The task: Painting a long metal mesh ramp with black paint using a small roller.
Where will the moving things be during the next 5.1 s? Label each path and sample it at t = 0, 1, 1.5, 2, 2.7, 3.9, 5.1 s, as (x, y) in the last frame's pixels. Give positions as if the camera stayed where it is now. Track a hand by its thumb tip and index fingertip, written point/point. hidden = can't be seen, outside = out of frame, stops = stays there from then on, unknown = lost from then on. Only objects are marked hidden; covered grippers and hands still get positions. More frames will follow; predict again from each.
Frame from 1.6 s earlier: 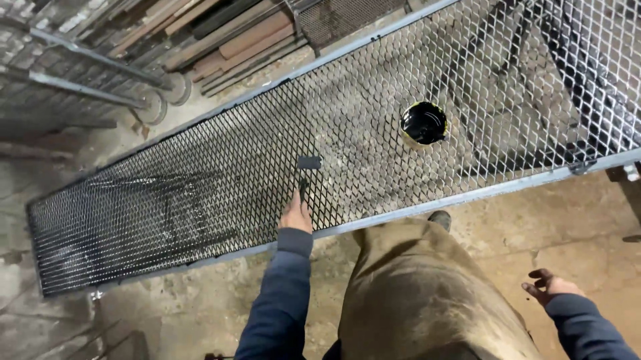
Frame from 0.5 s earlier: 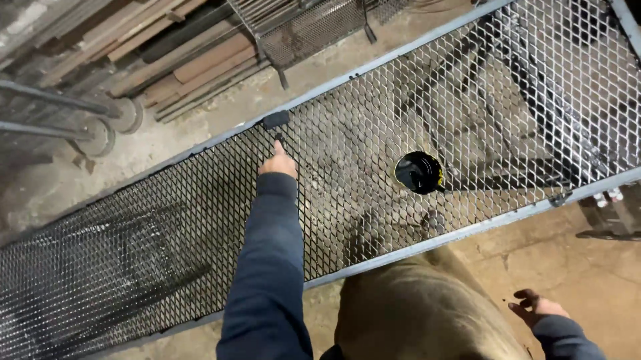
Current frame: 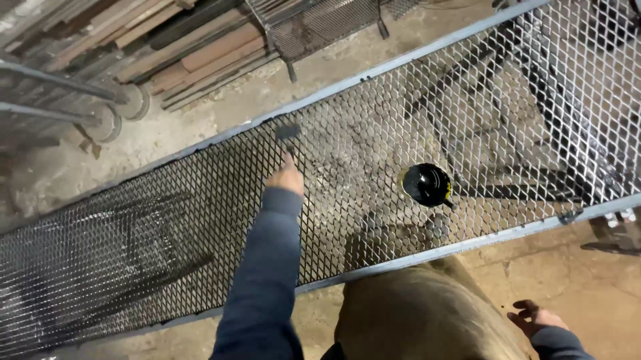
small paint roller: (287, 133) (291, 145) (299, 161) (321, 205) (332, 226) (357, 239) (382, 236)
left hand: (292, 170)/(280, 151) (305, 176)/(292, 159) (313, 194)/(296, 179) (334, 246)/(319, 225) (346, 267)/(332, 247) (360, 288)/(353, 265) (335, 272)/(356, 251)
right hand: (508, 315)/(516, 304) (513, 315)/(521, 303) (514, 314)/(520, 302) (523, 303)/(530, 292) (546, 285)/(552, 271) (545, 278)/(551, 263) (514, 328)/(524, 319)

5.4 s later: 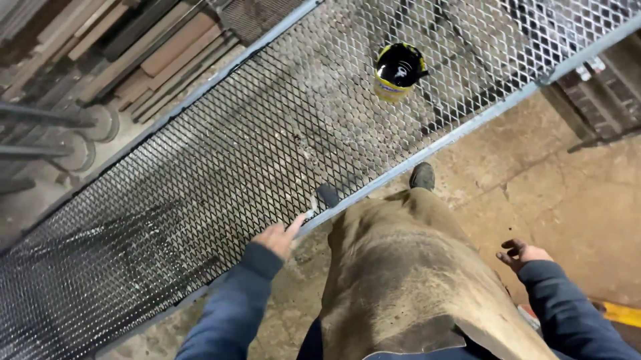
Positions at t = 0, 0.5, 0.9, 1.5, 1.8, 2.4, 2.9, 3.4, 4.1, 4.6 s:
small paint roller: (327, 196) (325, 192) (300, 170) (274, 161) (299, 208) (295, 198) (253, 98) (280, 166) (272, 157) (338, 112)
thin black-handled paintbrush: (423, 74) (423, 74) (423, 74) (423, 74) (423, 74) (423, 74) (423, 74) (423, 74) (423, 74) (388, 63)
left hand: (284, 237)/(302, 214) (302, 241)/(306, 215) (311, 222)/(297, 200) (290, 211)/(276, 191) (313, 255)/(297, 234) (309, 244)/(292, 224) (277, 142)/(254, 122) (304, 206)/(282, 190) (274, 205)/(258, 187) (322, 176)/(310, 154)
right hand: (495, 254)/(505, 244) (503, 230)/(509, 218) (505, 217)/(508, 204) (516, 220)/(518, 207) (513, 223)/(516, 209) (513, 228)/(517, 218) (521, 234)/(526, 224) (514, 221)/(522, 212) (400, 113)/(401, 89) (396, 100)/(390, 87)

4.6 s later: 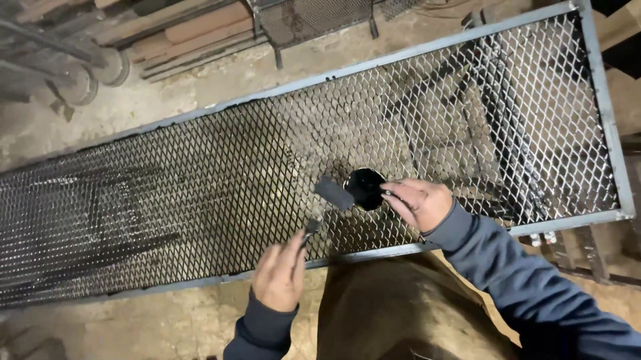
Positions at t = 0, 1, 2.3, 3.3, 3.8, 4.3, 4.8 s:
small paint roller: (333, 196) (357, 196) (358, 190) stops
thin black-handled paintbrush: (389, 193) (400, 199) (398, 198) (399, 201) (399, 209) (396, 210) (400, 202)
left hand: (301, 249)/(297, 229) (343, 222)/(353, 205) (349, 210)/(353, 196) stops
right hand: (386, 199)/(384, 186) (415, 212)/(414, 199) (411, 210)/(409, 195) (410, 213)/(408, 198) (412, 220)/(408, 205) (407, 220)/(404, 206) (414, 214)/(411, 200)

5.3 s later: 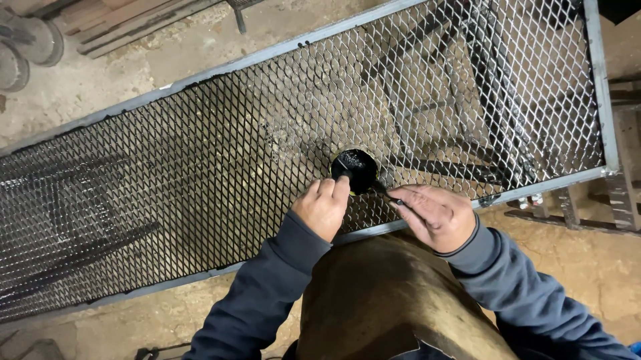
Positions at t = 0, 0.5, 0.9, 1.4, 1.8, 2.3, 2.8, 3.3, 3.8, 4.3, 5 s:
small paint roller: (346, 171) (344, 170) (344, 170) (344, 170) (344, 168) (342, 175) (282, 188) (276, 166) (258, 118) (257, 118) (263, 148)
yellow can of black paint: (355, 171) (355, 171) (355, 171) (355, 171) (355, 171) (355, 171) (355, 171) (355, 171) (336, 175) (384, 170) (429, 153)
thin black-handled paintbrush: (384, 191) (384, 190) (383, 183) (381, 189) (386, 184) (393, 182) (364, 184) (353, 187) (439, 148) stops
left hand: (337, 193)/(341, 177) (339, 190)/(341, 175) (336, 193)/(341, 174) (337, 192)/(341, 174) (336, 191)/(341, 174) (337, 203)/(338, 185) (279, 235)/(268, 221) (288, 211)/(276, 198) (274, 166)/(256, 151) (270, 166)/(252, 147) (281, 194)/(260, 176)
right hand: (397, 206)/(393, 192) (396, 205)/(393, 190) (399, 202)/(395, 187) (394, 205)/(390, 191) (401, 202)/(397, 189) (419, 197)/(415, 185) (372, 187)/(365, 174) (363, 192)/(355, 177) (337, 192)/(338, 146) (369, 186)/(383, 147) (404, 171)/(420, 146)

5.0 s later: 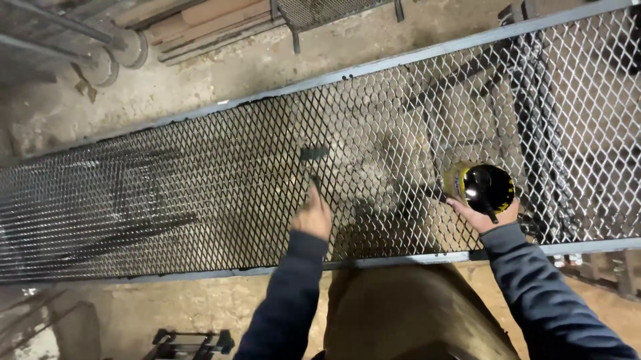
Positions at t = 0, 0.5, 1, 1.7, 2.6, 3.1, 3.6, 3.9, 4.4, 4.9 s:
small paint roller: (314, 155) (304, 159) (312, 113) (290, 88) (287, 81) (300, 75) (343, 62) (343, 61) (322, 68) (311, 88)
yellow can of black paint: (480, 187) (474, 181) (470, 134) stops
left hand: (322, 201)/(305, 181) (304, 206)/(292, 187) (278, 126)/(270, 121) (255, 82)/(249, 85) (248, 69)/(245, 71) (261, 65)/(257, 67) (305, 52)/(297, 55) (306, 49)/(296, 53) (288, 62)/(282, 60) (276, 99)/(278, 95)
right hand: (450, 201)/(470, 179) (445, 201)/(474, 175) (482, 240)/(526, 228) (444, 266)/(477, 256) (436, 270)/(467, 258) (439, 274)/(470, 263) (440, 278)/(472, 268) (437, 278)/(470, 268) (439, 280)/(469, 269) (458, 276)/(486, 264)

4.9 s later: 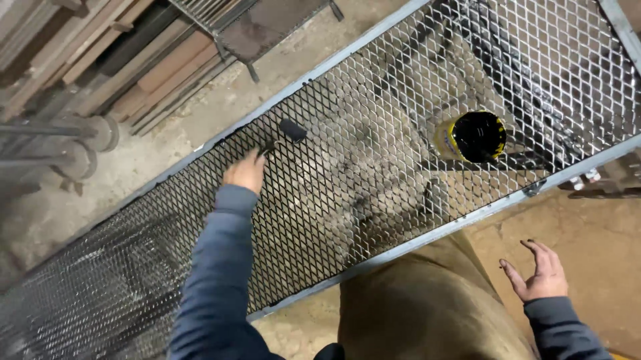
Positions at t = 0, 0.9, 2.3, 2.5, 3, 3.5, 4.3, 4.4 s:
small paint roller: (291, 131) (291, 111) (303, 195) (296, 171) (305, 173) (320, 210) (329, 217) (322, 170)
left hand: (262, 154)/(263, 149) (309, 160)/(292, 148) (322, 236)/(301, 220) (314, 208)/(294, 197) (319, 212)/(301, 201) (339, 254)/(320, 241) (331, 258)/(319, 240) (327, 213)/(312, 197)
right hand: (503, 263)/(527, 244) (536, 237)/(543, 214) (542, 213)/(546, 197) (545, 219)/(548, 205) (545, 226)/(550, 214) (538, 224)/(543, 212) (538, 231)/(544, 217) (537, 236)/(544, 221)

